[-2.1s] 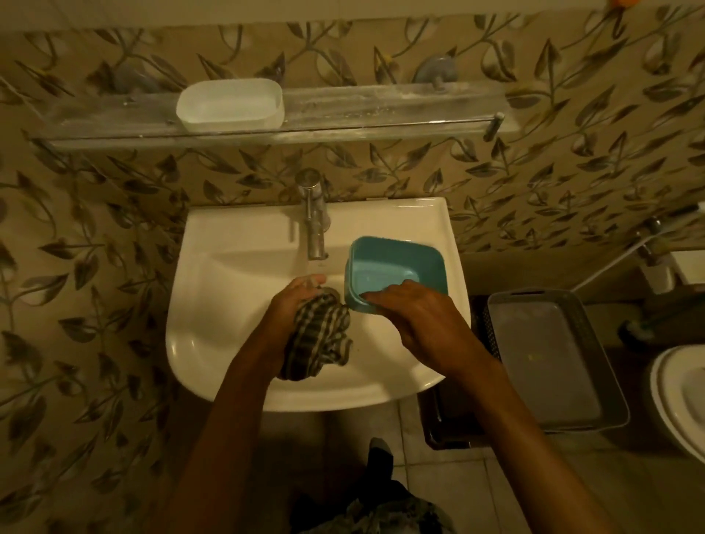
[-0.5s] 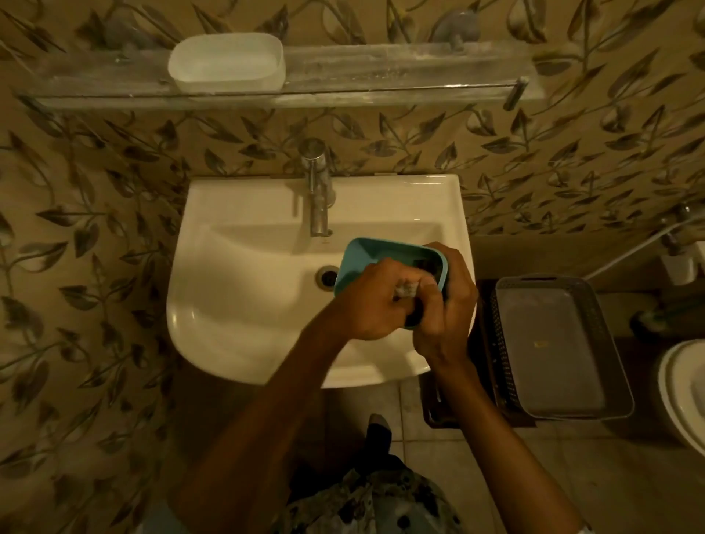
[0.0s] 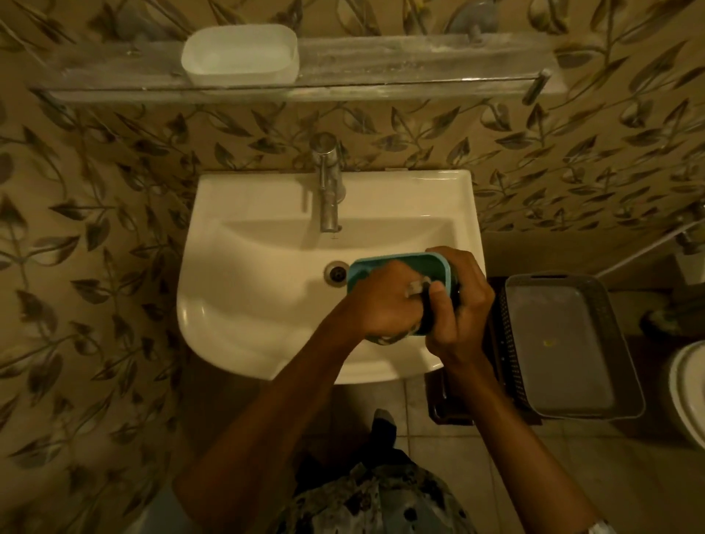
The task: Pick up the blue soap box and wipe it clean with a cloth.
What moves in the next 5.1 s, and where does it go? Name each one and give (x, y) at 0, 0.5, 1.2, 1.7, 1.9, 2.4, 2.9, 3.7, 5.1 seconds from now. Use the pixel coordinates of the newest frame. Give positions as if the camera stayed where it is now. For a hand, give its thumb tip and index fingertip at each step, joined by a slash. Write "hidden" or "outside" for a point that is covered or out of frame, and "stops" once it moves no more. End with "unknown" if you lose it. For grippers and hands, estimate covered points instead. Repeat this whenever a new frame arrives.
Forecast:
blue soap box: (397, 284) (394, 295) (397, 303) (394, 297) (406, 293) (449, 323) (420, 293) (400, 271) (394, 288)
checkered cloth: (405, 308) (369, 270) (352, 273) (417, 315) (441, 339) (368, 298) (402, 330) hidden (292, 186)
left hand: (423, 293)/(424, 299) (390, 267)/(384, 270) (372, 281)/(365, 289) (425, 290)/(440, 299) (433, 335)/(445, 339) (383, 345)/(397, 325) (411, 336)/(419, 331) (419, 263)/(417, 251) (286, 202)/(289, 186)

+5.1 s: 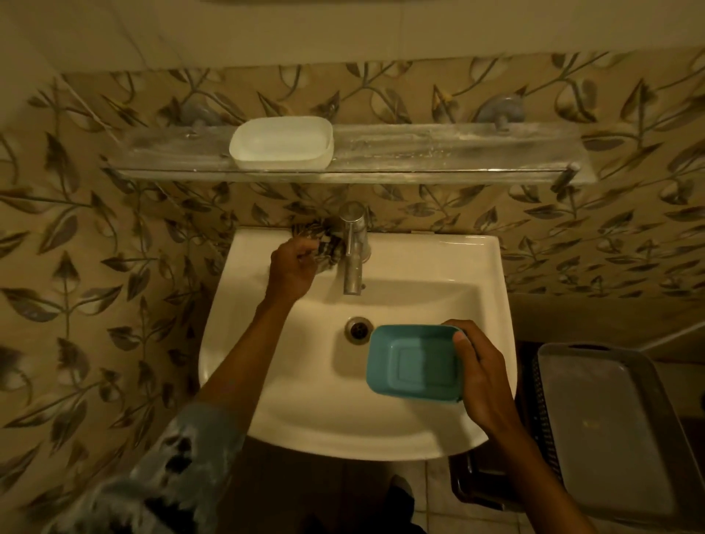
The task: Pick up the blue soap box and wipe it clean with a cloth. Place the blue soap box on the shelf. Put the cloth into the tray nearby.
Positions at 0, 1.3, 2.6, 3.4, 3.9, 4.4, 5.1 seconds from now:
blue soap box: (415, 361) (371, 104) (385, 126) stops
checkered cloth: (319, 244) (314, 267) (314, 267) (320, 243) (311, 270) (353, 357) (523, 480)
left hand: (313, 262)/(317, 247) (344, 143)/(310, 98) (362, 156)/(327, 115) (314, 256)/(293, 234) (299, 271)/(303, 251) (321, 333)/(334, 297) (441, 371)/(452, 372)
right hand: (459, 330)/(434, 334) (432, 142)/(442, 88) (429, 159)/(443, 124) (394, 333)/(393, 317) (352, 296)/(349, 282) (383, 298)/(369, 288) (538, 379)/(560, 361)

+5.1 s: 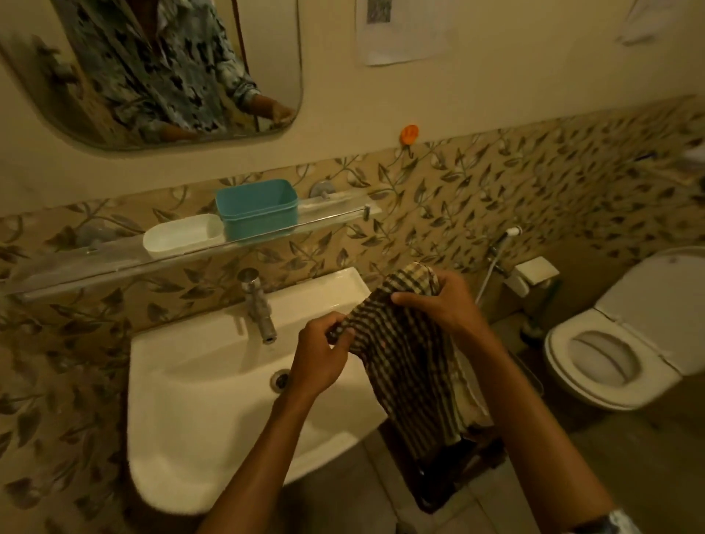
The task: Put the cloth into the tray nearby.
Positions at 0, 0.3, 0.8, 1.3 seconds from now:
checkered cloth: (413, 358) (446, 326) (474, 320) (477, 353)
left hand: (351, 327)/(357, 324) (412, 319)/(414, 317) (453, 308)/(454, 307) (478, 372)/(476, 374)
right hand: (392, 296)/(398, 287) (480, 300)/(477, 297) (500, 302)/(499, 299) (521, 351)/(517, 354)

